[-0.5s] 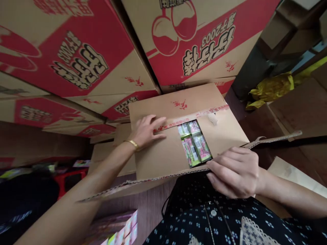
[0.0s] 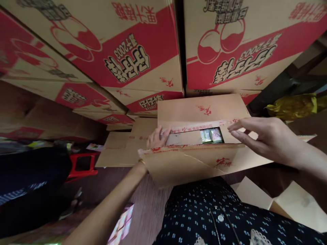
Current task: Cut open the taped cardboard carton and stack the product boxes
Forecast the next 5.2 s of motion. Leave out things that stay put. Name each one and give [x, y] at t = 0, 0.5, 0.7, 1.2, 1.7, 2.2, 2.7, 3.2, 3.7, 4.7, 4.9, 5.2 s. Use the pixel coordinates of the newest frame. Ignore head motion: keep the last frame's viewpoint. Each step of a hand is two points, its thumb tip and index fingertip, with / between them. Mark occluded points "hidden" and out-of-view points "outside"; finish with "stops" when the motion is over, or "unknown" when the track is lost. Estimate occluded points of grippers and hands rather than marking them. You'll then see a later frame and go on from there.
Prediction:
brown cardboard carton with red-printed tape: [204, 138] [205, 136] [199, 136] [191, 138] [194, 137] [199, 135] [194, 134] [195, 137] [194, 135] [199, 134] [196, 133] [197, 136]
left hand: [173, 143]/[168, 128] [169, 148]/[172, 139] [170, 157]/[175, 148] [163, 146]/[163, 137] [164, 146]/[162, 136] [164, 138]/[165, 131] [194, 142]/[199, 138] [212, 150]/[207, 151] [211, 151]/[207, 151] [172, 148]/[177, 138] [184, 136]/[182, 123] [196, 129]/[192, 113]
right hand: [233, 132]/[230, 133] [172, 133]/[158, 133] [174, 131]/[159, 129] [166, 134]/[160, 130] [165, 134]/[156, 127] [188, 131]/[179, 120] [203, 126]/[190, 122] [199, 127]/[186, 122] [197, 126]/[185, 123] [196, 125]/[183, 123] [192, 124]/[185, 121] [194, 122]/[190, 117]

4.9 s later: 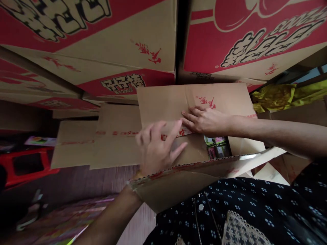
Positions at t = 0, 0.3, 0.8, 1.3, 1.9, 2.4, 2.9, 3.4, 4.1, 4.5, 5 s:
brown cardboard carton with red-printed tape: [200, 138] [197, 140] [192, 138] [190, 140] [191, 135] [194, 135] [197, 135] [203, 137] [207, 133] [207, 134] [205, 135]
left hand: [184, 142]/[181, 125] [198, 130]/[192, 109] [191, 130]/[189, 113] [190, 130]/[188, 114] [185, 126]/[187, 113] [179, 129]/[184, 111] [178, 125]/[183, 110] [165, 144]/[172, 134] [147, 136]/[144, 123] [149, 127]/[146, 118] [141, 114]/[145, 117]
right hand: [193, 126]/[183, 120] [196, 123]/[189, 114] [195, 123]/[189, 116] [194, 123]/[186, 114] [193, 119]/[187, 114] [195, 120]/[183, 112] [193, 117]/[182, 108] [193, 119]/[183, 108] [190, 120]/[177, 114] [188, 121]/[176, 115] [190, 122]/[179, 117]

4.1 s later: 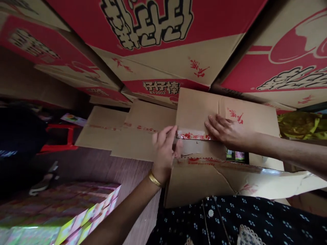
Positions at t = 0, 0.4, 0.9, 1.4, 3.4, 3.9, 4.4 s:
brown cardboard carton with red-printed tape: [225, 146] [225, 148] [222, 148] [227, 147] [222, 149] [190, 134] [190, 134]
left hand: [180, 139]/[178, 126] [182, 132]/[179, 122] [178, 118]/[179, 121] [174, 116]/[178, 118] [174, 143]/[174, 127] unknown
right hand: [218, 132]/[206, 123] [216, 132]/[205, 124] [218, 134]/[207, 126] [208, 136]/[198, 129] [200, 123]/[187, 117] outside/[322, 145] [257, 156]/[251, 151]

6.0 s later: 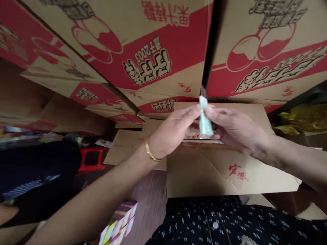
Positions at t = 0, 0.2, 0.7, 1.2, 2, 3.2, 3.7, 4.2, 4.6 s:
brown cardboard carton with red-printed tape: [222, 150] [222, 150] [212, 148] [212, 149] [212, 148] [210, 147] [208, 147] [215, 150] [217, 150]
small pale green utility knife: [205, 118] [158, 124] [167, 139] [170, 141] [170, 146] hidden [171, 150] [155, 135] [158, 134]
left hand: [206, 104]/[216, 114] [153, 114]/[164, 119] [166, 142]/[164, 150] [169, 143]/[166, 151] [169, 148]/[168, 157] unknown
right hand: [200, 104]/[199, 124] [150, 123]/[154, 139] [175, 149]/[190, 152] [169, 163]/[187, 163] [171, 168]/[184, 170] [169, 175]/[182, 177] [173, 169]/[173, 151] [206, 137]/[210, 143] [207, 136]/[215, 144]

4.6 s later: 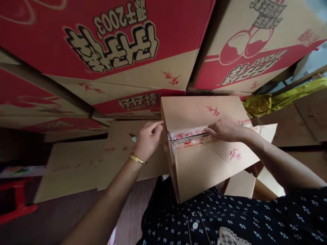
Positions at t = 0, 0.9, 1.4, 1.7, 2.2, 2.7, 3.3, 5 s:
brown cardboard carton with red-printed tape: [209, 141] [219, 135] [217, 135] [215, 135] [221, 131] [219, 134] [215, 131] [213, 132]
left hand: [158, 126]/[162, 123] [163, 129]/[167, 137] [176, 135]/[172, 138] unknown
right hand: [206, 129]/[212, 135] [214, 134]/[202, 133] [206, 127]/[194, 127] [206, 126]/[195, 125] [206, 125]/[199, 124] [204, 127]/[194, 124] [162, 134]/[164, 131] [189, 142]/[181, 118]

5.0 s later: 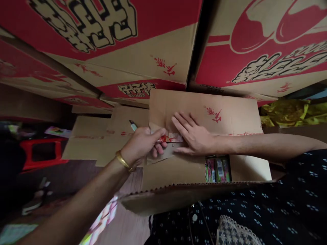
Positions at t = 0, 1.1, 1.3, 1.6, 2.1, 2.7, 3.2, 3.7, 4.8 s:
brown cardboard carton with red-printed tape: [205, 144] [203, 152] [202, 150] [201, 151] [199, 147] [199, 149] [200, 146] [197, 141] [203, 143]
left hand: [166, 131]/[164, 140] [165, 129]/[164, 143] [165, 127]/[164, 141] [165, 127]/[163, 137] [167, 128]/[160, 136] [197, 161]/[203, 144] [194, 163]/[202, 148] [188, 141]/[202, 137] [210, 137]/[223, 126]
right hand: [173, 149]/[170, 119] [165, 133]/[163, 119] [166, 130]/[163, 120] [195, 143]/[185, 125] [201, 129]/[187, 120] [201, 132]/[188, 123] [208, 128]/[196, 121] [224, 132]/[218, 114] unknown

